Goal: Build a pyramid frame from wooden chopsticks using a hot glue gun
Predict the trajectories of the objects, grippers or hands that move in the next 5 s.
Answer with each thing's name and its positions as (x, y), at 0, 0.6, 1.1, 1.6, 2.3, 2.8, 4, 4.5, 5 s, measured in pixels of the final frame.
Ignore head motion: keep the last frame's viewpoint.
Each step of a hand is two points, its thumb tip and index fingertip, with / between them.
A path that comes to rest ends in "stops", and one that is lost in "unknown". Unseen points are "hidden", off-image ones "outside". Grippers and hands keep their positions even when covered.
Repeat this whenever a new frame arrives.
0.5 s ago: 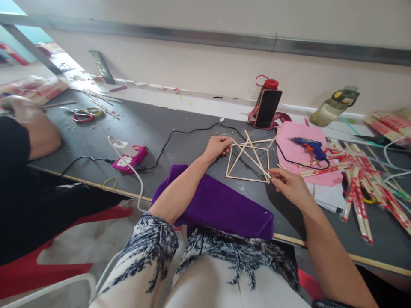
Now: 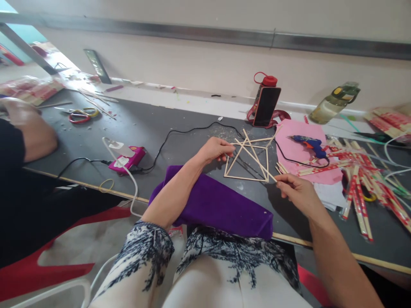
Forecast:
bare wooden chopstick: (256, 160) (267, 167) (281, 179) (280, 180) (279, 183) (275, 182) (267, 179) (268, 179) (264, 175)
left hand: (235, 150)/(235, 153) (247, 160)/(247, 163) (247, 161)/(247, 164) (245, 158)/(246, 162) (245, 157)/(244, 160) (242, 152)/(241, 157) (243, 154)/(243, 157) stops
right hand: (278, 183)/(274, 180) (289, 194)/(286, 189) (308, 212)/(304, 207) (306, 212)/(302, 208) (303, 212)/(299, 208) (300, 211)/(297, 207) (291, 205)/(287, 201) (291, 205)/(287, 201) (286, 199)/(281, 195)

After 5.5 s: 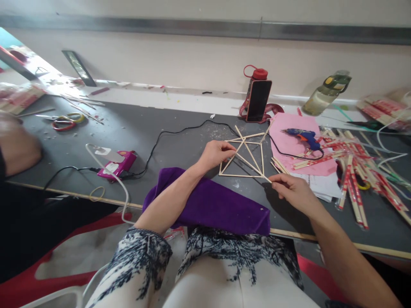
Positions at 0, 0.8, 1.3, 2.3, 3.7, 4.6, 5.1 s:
bare wooden chopstick: (252, 165) (244, 159) stops
left hand: (235, 153)/(236, 153) (222, 143)/(224, 142) (226, 137)/(225, 137) (225, 141)/(226, 140) stops
right hand: (273, 185)/(268, 182) (265, 177)/(260, 176) stops

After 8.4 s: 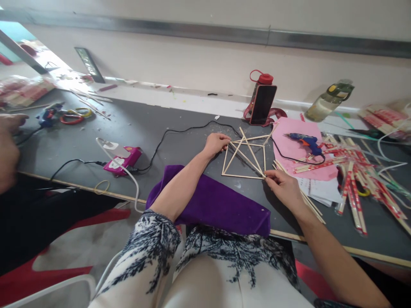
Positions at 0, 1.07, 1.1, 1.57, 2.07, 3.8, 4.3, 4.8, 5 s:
bare wooden chopstick: (247, 159) (283, 194) (281, 195) (276, 197) (275, 200) (269, 194) (281, 196) (276, 197) (277, 197)
left hand: (229, 142)/(231, 141) (228, 137)/(227, 138) (228, 137)/(227, 138) (229, 137)/(228, 142) (230, 139)/(228, 142) (301, 283)/(315, 275) (272, 190)/(276, 188) (268, 190)/(270, 188) (267, 189)/(269, 188)
right hand: (268, 178)/(264, 174) (320, 215)/(312, 210) (319, 215)/(313, 211) (309, 219)/(303, 216) (308, 217)/(306, 217) (300, 211)/(293, 209) (306, 206)/(300, 207) stops

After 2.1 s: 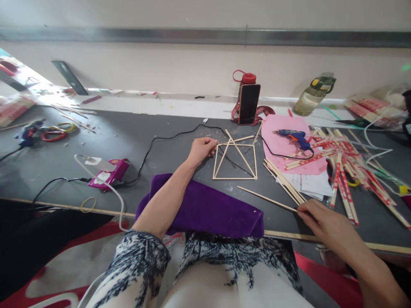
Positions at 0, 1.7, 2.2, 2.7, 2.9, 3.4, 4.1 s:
bare wooden chopstick: (268, 199) (262, 194) (272, 197) (268, 198) (268, 197) (269, 191) (266, 191)
left hand: (218, 142)/(217, 146) (287, 292)/(303, 281) (261, 192)/(265, 189) (258, 192)/(260, 190) (257, 191)/(260, 189) (251, 178)/(250, 180) (253, 180)/(252, 179)
right hand: (301, 214)/(300, 214) (293, 209)/(287, 207) (298, 204)/(292, 205) (295, 203)/(290, 205) (296, 203)/(291, 206) (309, 205)/(303, 207) (294, 214)/(292, 217)

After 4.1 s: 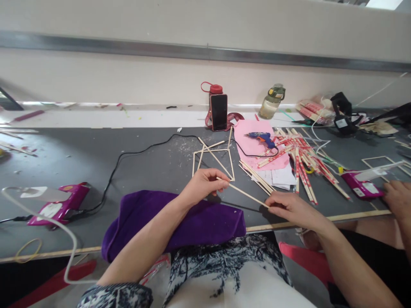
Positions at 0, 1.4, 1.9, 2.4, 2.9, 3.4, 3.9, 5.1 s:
bare wooden chopstick: (243, 192) (223, 180) (225, 185) (236, 167) (243, 181) (247, 188) (249, 188) (252, 201)
blue hot glue gun: (262, 139) (262, 139) (262, 139) (262, 139) (262, 137) (267, 123) (264, 132) (264, 137)
pink paper sheet: (259, 145) (259, 145) (259, 145) (259, 145) (259, 145) (257, 128) (258, 140) (259, 145)
left hand: (229, 183)/(229, 182) (228, 181)/(232, 182) (241, 195)/(243, 194) (243, 180)/(243, 183) (249, 196)/(248, 199) (250, 203)/(250, 206) (250, 203)/(250, 206) (269, 161)/(263, 158)
right hand: (269, 208)/(268, 211) (245, 203)/(242, 208) (247, 206)/(240, 208) (277, 159)/(273, 156) (268, 141)/(271, 140) (271, 131)/(272, 134) (270, 137)/(271, 138) (268, 141)/(270, 143)

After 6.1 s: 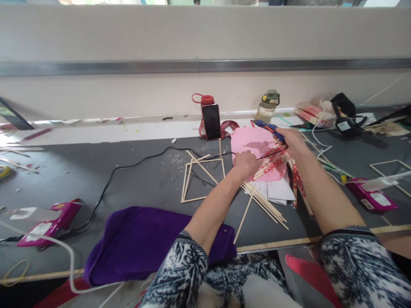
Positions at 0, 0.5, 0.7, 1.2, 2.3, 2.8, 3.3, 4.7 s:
chopstick pyramid frame: (204, 175) (204, 175) (204, 175) (204, 175) (204, 175) (204, 175) (204, 175) (208, 183)
left hand: (265, 159)/(253, 160) (259, 168)/(258, 158) (262, 177)/(264, 166) (252, 199)/(254, 190) (191, 195)/(196, 190) (180, 186)/(184, 182) (179, 183)/(184, 181) (189, 193)/(191, 191)
right hand: (274, 129)/(275, 135) (271, 138)/(272, 138) (266, 144)/(267, 141) (273, 141)/(274, 135) unknown

